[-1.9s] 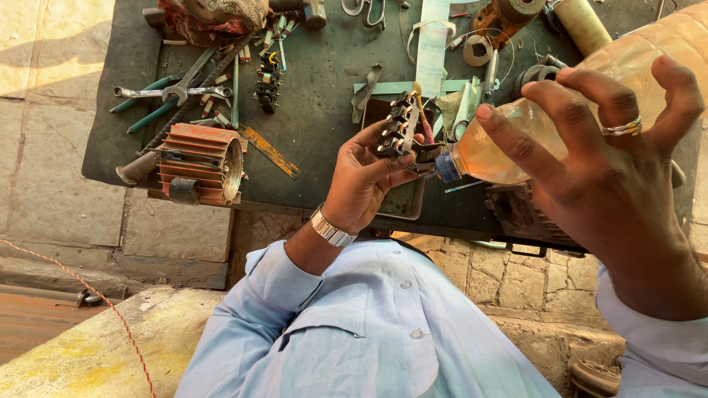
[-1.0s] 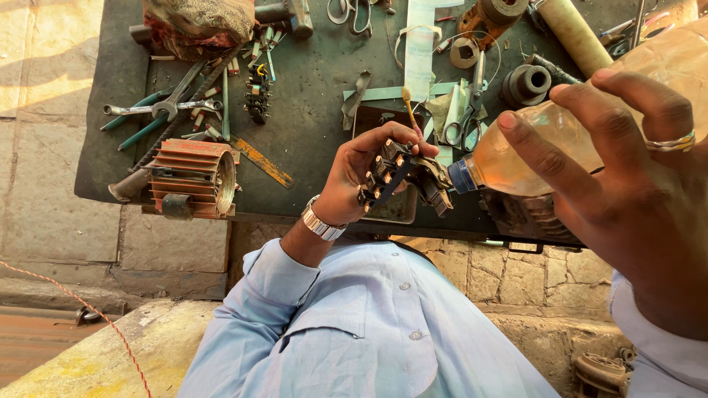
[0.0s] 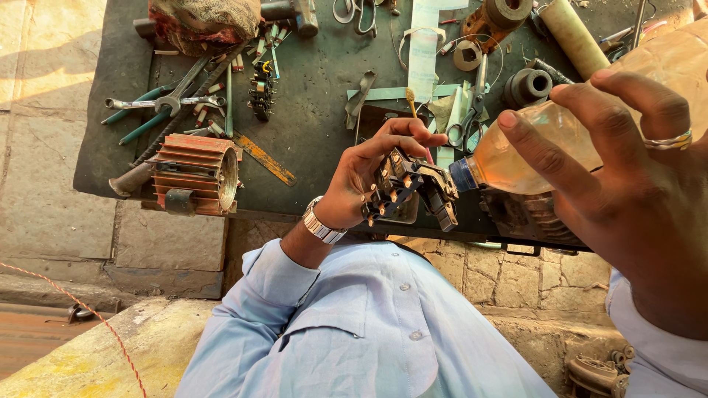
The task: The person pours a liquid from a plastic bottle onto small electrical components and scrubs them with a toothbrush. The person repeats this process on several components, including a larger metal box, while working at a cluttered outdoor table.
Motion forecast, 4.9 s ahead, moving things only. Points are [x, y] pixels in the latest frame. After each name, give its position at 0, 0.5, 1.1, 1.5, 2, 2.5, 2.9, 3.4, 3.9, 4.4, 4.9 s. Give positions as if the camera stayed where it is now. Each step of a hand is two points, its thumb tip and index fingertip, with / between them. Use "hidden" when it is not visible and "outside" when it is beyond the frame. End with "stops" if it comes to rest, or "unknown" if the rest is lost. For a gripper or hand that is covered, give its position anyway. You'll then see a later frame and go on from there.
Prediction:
plastic bottle with blue cap: [619, 115] [620, 114] [610, 114] [609, 112] [576, 110] [475, 128] [346, 32] [338, 39] [331, 45] stops
black contact block with metal bracket: [408, 186] [410, 175] [410, 168] [429, 166] [422, 173] [414, 168] [343, 159] [335, 164] [345, 171] [363, 144] [411, 153]
yellow and pink toothbrush: [420, 127] [420, 127] [420, 127] [420, 127] [420, 127] [420, 127] [420, 127] [420, 127] [420, 127] [457, 133] [459, 188]
left hand: [406, 204]/[425, 156] [415, 189]/[421, 143] [416, 183]/[423, 137] [411, 176]/[436, 118] [418, 182]/[440, 118] [406, 185]/[396, 103] [332, 180]/[326, 144] [314, 179]/[327, 155] [329, 179]/[329, 147] [336, 134]/[351, 126] [380, 131]/[402, 133]
right hand: [572, 150]/[506, 119] [573, 138]/[506, 106] [558, 140]/[510, 109] [564, 144]/[513, 115] [533, 151]/[490, 128] [441, 148]/[486, 79] [329, 42]/[355, 4] unknown

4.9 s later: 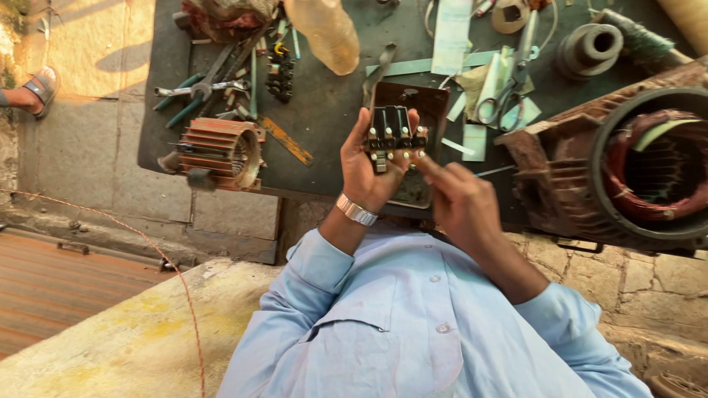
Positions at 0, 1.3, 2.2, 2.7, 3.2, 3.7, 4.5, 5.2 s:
black contact block with metal bracket: [394, 134] [319, 121] [342, 128] [335, 116] [352, 120] [365, 135] [359, 134] [359, 136]
yellow and pink toothbrush: [429, 171] [341, 159] [347, 170] [345, 181] [443, 159] [395, 180] [390, 181] [382, 164]
left hand: [360, 112]/[383, 112] [293, 87]/[306, 97] [305, 94]/[327, 97] [310, 90]/[339, 91] [320, 94]/[337, 97] [339, 103]/[353, 113] [335, 101]/[346, 114] [340, 105]/[346, 117]
right hand: [437, 185]/[419, 154] [379, 164]/[352, 151] [379, 181]/[353, 153] [380, 188]/[362, 160] [459, 161]/[455, 150] [423, 177]/[422, 166] [409, 174]/[407, 162] [399, 168]/[399, 156]

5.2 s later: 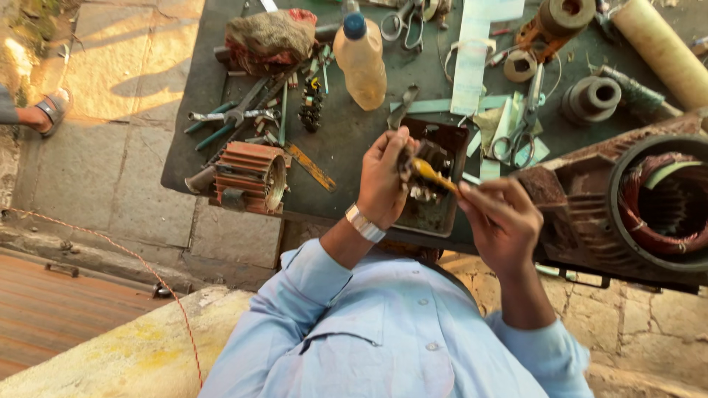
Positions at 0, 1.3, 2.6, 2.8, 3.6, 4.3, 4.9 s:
black contact block with metal bracket: [418, 164] [425, 163] [426, 167] [418, 162] [423, 168] [413, 172] [436, 159]
yellow and pink toothbrush: [459, 191] [459, 195] [490, 193] [486, 188] [498, 180] [508, 175] [504, 165]
left hand: [402, 133]/[407, 145] [400, 128]/[409, 141] [438, 134]/[429, 139] [434, 131]/[423, 136] [448, 144]/[432, 144] [429, 140]/[422, 142] [423, 154]/[422, 137]
right hand: [462, 197]/[465, 185] [459, 199]/[461, 188] [492, 194]/[493, 187] [497, 191]/[497, 183] [487, 178]/[486, 173] [506, 173]/[508, 166] [474, 171]/[465, 162]

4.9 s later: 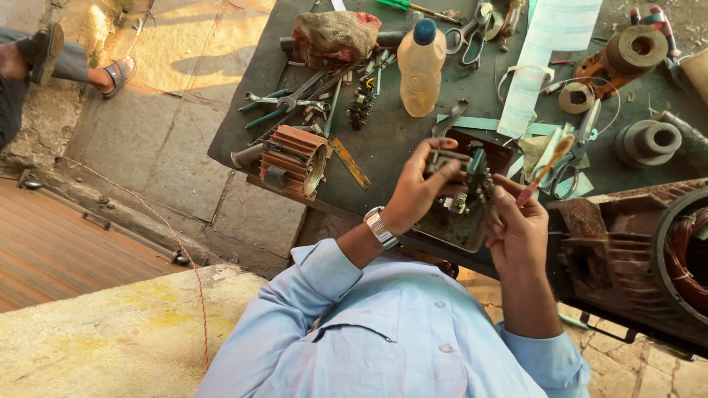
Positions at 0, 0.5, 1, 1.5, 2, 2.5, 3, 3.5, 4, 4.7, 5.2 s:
black contact block with metal bracket: [465, 172] [445, 210] [443, 225] [443, 238] [444, 235] [446, 232] [446, 228] [448, 230] [441, 221] [419, 183] [434, 193]
yellow and pink toothbrush: [532, 188] [522, 190] [519, 211] [485, 227] [523, 221] [500, 232] [482, 219] [494, 219] [515, 211] [507, 212] [499, 196]
left hand: [453, 165]/[454, 148] [452, 208]/[453, 200] [458, 206]/[445, 195] [451, 213]/[455, 205] [453, 210]/[457, 203] [457, 218]/[455, 205] [462, 208]/[452, 199] [469, 207]/[447, 203] [462, 203]/[458, 201] [453, 200]/[435, 201] [447, 220]/[427, 222]
right hand: [501, 190]/[493, 180] [482, 199]/[483, 191] [517, 211]/[523, 205] [497, 232]/[500, 221] [519, 220]/[525, 211] [494, 237]/[498, 226] [489, 223]/[486, 215] [500, 224]/[501, 215] [523, 204]/[529, 197] [513, 210]/[518, 203] [495, 197]/[502, 188]

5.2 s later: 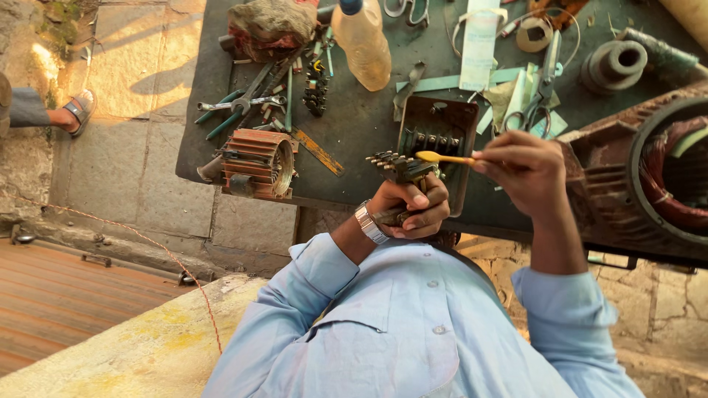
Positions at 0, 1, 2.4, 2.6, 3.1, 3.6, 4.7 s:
black contact block with metal bracket: [403, 175] [401, 178] [435, 157] [436, 155] [434, 166] [402, 141] [368, 141]
yellow and pink toothbrush: [472, 161] [483, 158] [484, 158] [479, 158] [477, 177] [428, 172] [408, 206]
left hand: [420, 200]/[404, 205] [424, 197]/[407, 205] [447, 169]/[445, 174] [447, 166]/[446, 168] [412, 172]/[430, 145] [370, 127]/[383, 129] [329, 134]/[348, 119]
right hand: [469, 163]/[474, 152] [484, 157]/[491, 150] [483, 154]/[489, 149] [484, 156]/[489, 150] [474, 177]/[477, 170] [433, 183]/[427, 167] [421, 208]/[406, 198]

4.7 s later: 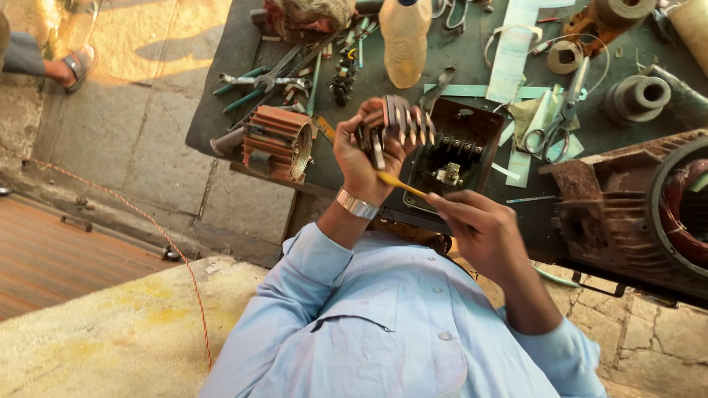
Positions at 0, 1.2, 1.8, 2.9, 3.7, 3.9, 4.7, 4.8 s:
plastic bottle with blue cap: [405, 39] [405, 39] [405, 39] [405, 39] [433, 6] outside [615, 106] [617, 107]
black contact block with metal bracket: [396, 127] [416, 123] [357, 109] [379, 108] stops
yellow and pink toothbrush: [427, 197] [443, 178] [514, 171] [505, 137] [487, 117] [480, 109] hidden hidden
open metal switch box: [454, 159] [454, 159] [454, 159] [454, 159] [445, 143] [438, 140] [459, 146] [465, 149]
left hand: [358, 114]/[380, 102] [386, 119]/[405, 116] [347, 113]/[338, 101] [428, 201]/[425, 184] [417, 183]/[413, 174] [415, 169]/[410, 162] [430, 188]/[438, 157] [434, 191]/[441, 161]
right hand: [442, 199]/[430, 187] [459, 188]/[446, 174] [518, 179]/[518, 166] [497, 152]/[507, 144] unknown

